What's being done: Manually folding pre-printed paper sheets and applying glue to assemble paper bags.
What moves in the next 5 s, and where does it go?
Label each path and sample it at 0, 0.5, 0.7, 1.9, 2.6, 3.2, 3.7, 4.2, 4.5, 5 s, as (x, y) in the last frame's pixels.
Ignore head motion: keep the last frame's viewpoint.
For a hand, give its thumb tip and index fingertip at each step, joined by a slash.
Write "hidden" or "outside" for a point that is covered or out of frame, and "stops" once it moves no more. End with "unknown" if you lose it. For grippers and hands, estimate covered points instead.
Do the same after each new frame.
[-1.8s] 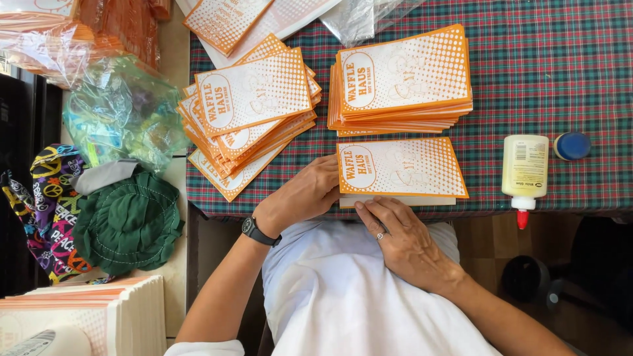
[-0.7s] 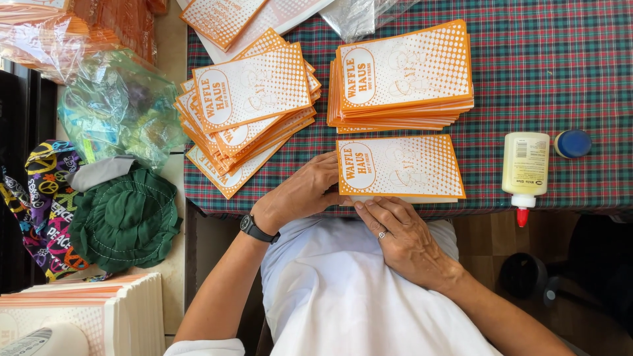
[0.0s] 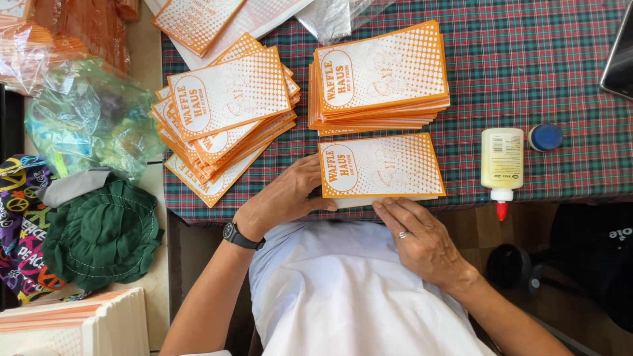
glue bottle with red nozzle: (502, 162) (502, 162) (502, 162) (502, 162) (502, 162) (502, 162) (502, 162) (494, 164) (510, 165) (479, 142)
orange and white Waffle Haus paper bag: (381, 168) (380, 169) (379, 171) (381, 170) (379, 173) (378, 175) (382, 173) (375, 163) (371, 155) (372, 156)
left hand: (346, 211)/(349, 175) (346, 210)/(352, 177) (341, 210)/(350, 186) (341, 208)/(351, 185) (334, 208)/(347, 185) (340, 209)/(348, 188) (337, 211)/(349, 174) (385, 172)/(397, 147) (395, 164)/(381, 156) (411, 195)/(393, 144)
right hand: (393, 221)/(375, 207) (420, 221)/(410, 203) (421, 219)/(385, 205) (454, 219)/(444, 197) (382, 222)/(360, 210) (346, 217)/(309, 217) (432, 223)/(430, 202) (475, 171)/(528, 131) (504, 153)/(526, 148) (470, 148)/(503, 131)

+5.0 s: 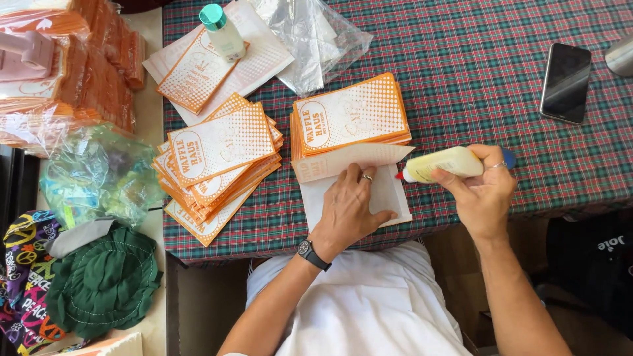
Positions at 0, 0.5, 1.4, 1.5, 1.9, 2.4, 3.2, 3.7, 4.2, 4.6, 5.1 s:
glue bottle with red nozzle: (442, 165) (438, 163) (455, 205) (441, 209) (358, 225) (469, 186) stops
orange and white Waffle Haus paper bag: (354, 185) (352, 183) (351, 186) (349, 186) (353, 174) (345, 193) (344, 198) stops
left hand: (393, 217)/(371, 173) (396, 234)/(370, 173) (380, 223)/(371, 173) (369, 222)/(370, 174) (360, 197)/(370, 187) (353, 216)/(362, 209) (316, 233)/(322, 227) (314, 235)/(318, 231) (313, 234)/(317, 230) (327, 234)/(317, 228) (350, 199)/(341, 168)
right hand: (435, 171)/(461, 154) (433, 165)/(457, 155) (450, 210)/(473, 196) (437, 214)/(461, 200) (348, 236)/(364, 214) (467, 174)/(488, 151) (392, 216)/(382, 218) (390, 218)/(383, 217) (389, 212)/(385, 209) (397, 218)/(379, 168) (392, 219)/(376, 170)

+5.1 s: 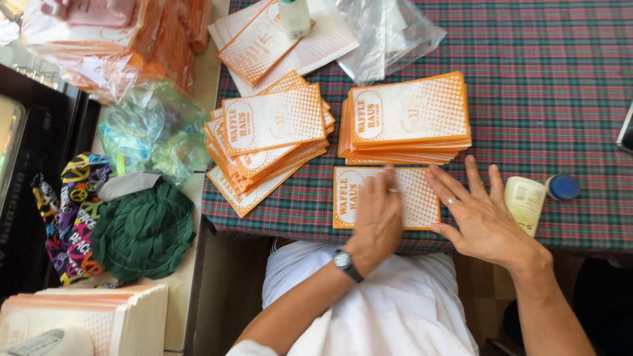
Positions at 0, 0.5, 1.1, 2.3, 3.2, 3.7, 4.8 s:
orange and white Waffle Haus paper bag: (387, 198) (390, 199) (388, 199) (275, 122) stops
orange and white Waffle Haus paper bag: (408, 110) (408, 110) (412, 115) (402, 197) (409, 191) (407, 194) (405, 195)
left hand: (393, 199)/(390, 165) (380, 235)/(341, 166) (387, 253)/(393, 188) (368, 200)/(372, 190) (376, 206)/(381, 204) (357, 207)/(355, 214) (369, 229)/(355, 215)
right hand: (433, 227)/(428, 174) (437, 234)/(429, 177) (440, 147)/(425, 133) (464, 214)/(451, 187) (461, 208)/(430, 190) (383, 241)/(364, 228) (399, 244)/(375, 227)

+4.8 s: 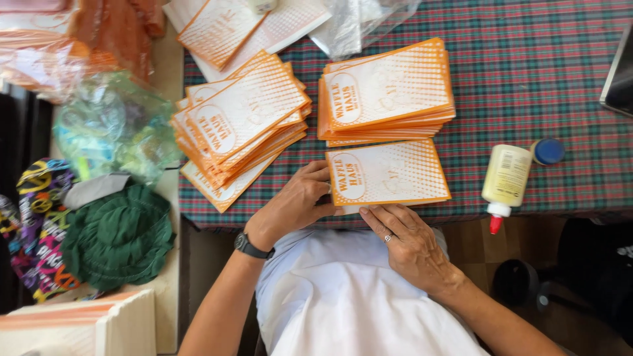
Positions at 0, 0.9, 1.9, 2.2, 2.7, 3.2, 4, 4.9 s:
glue bottle with red nozzle: (506, 179) (506, 179) (506, 179) (506, 179) (506, 179) (506, 179) (506, 179) (494, 153)
left hand: (353, 213)/(338, 200) (346, 213)/(335, 206) (347, 218)/(344, 200) (347, 220)/(344, 201) (348, 221)/(347, 199) (345, 202)/(323, 204) (363, 185)/(375, 154) (417, 196)/(398, 151)
right hand: (384, 225)/(359, 211) (414, 219)/(360, 209) (444, 230)/(440, 204) (419, 231)/(413, 226) (382, 231)/(374, 215) (364, 222)/(323, 216) (436, 211)/(428, 199) (491, 162)/(514, 147)

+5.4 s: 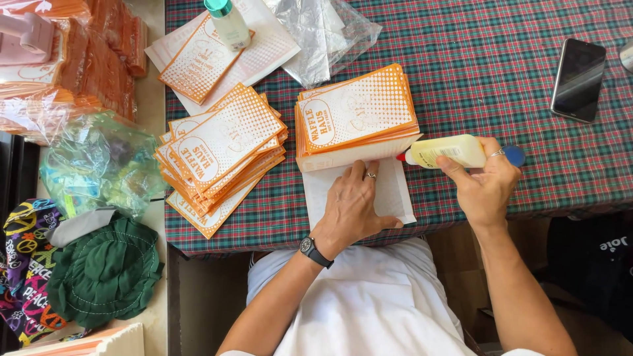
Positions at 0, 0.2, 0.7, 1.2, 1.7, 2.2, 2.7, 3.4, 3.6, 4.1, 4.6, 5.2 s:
glue bottle with red nozzle: (445, 153) (452, 169) (482, 194) (423, 207) (439, 210) (349, 219) (460, 181) stops
orange and white Waffle Haus paper bag: (357, 183) (358, 185) (354, 180) (355, 168) (354, 166) (355, 163) (350, 181) (353, 193) stops
left hand: (398, 227)/(374, 173) (396, 233)/(374, 167) (391, 216)/(373, 162) (366, 202)/(376, 169) (364, 207)/(376, 169) (372, 172)/(366, 186) (374, 215)/(374, 206) (326, 227)/(330, 222) (324, 227)/(329, 222) (326, 230)/(330, 225) (368, 211)/(369, 203) (314, 194)/(300, 169)
right hand: (438, 156)/(461, 148) (446, 173)/(465, 161) (480, 202)/(497, 187) (420, 215)/(435, 200) (437, 215)/(454, 204) (349, 227)/(359, 206) (471, 168)/(484, 163) (399, 217)/(392, 220) (402, 215)/(394, 218) (398, 212)/(395, 211) (403, 221)/(389, 169) (399, 223)/(388, 170)

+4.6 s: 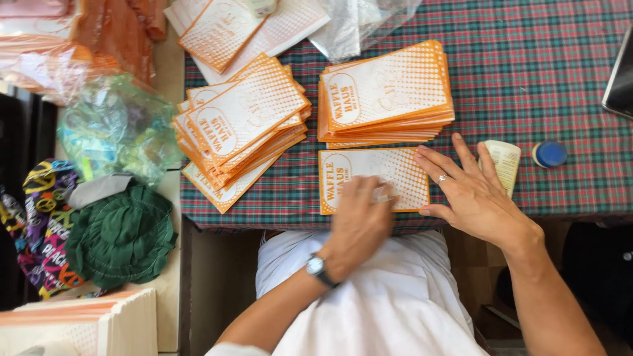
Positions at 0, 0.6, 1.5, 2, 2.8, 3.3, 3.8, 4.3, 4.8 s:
orange and white Waffle Haus paper bag: (374, 181) (372, 182) (301, 166) (240, 108) stops
orange and white Waffle Haus paper bag: (386, 86) (386, 86) (402, 158) (378, 181) (391, 172) stops
left hand: (390, 199)/(393, 191) (333, 177)/(321, 149) (246, 176)/(266, 160) (350, 194)/(355, 170) (368, 178)/(362, 152) (338, 190)/(342, 189) (338, 197)/(340, 187) (345, 211)/(341, 187) (346, 217)/(343, 183)
right hand: (425, 212)/(416, 156) (421, 214)/(415, 157) (413, 186)/(402, 177) (442, 199)/(430, 176) (433, 193)/(406, 187) (438, 186)/(409, 168) (352, 231)/(339, 211) (360, 230)/(340, 213) (360, 227)/(342, 214)

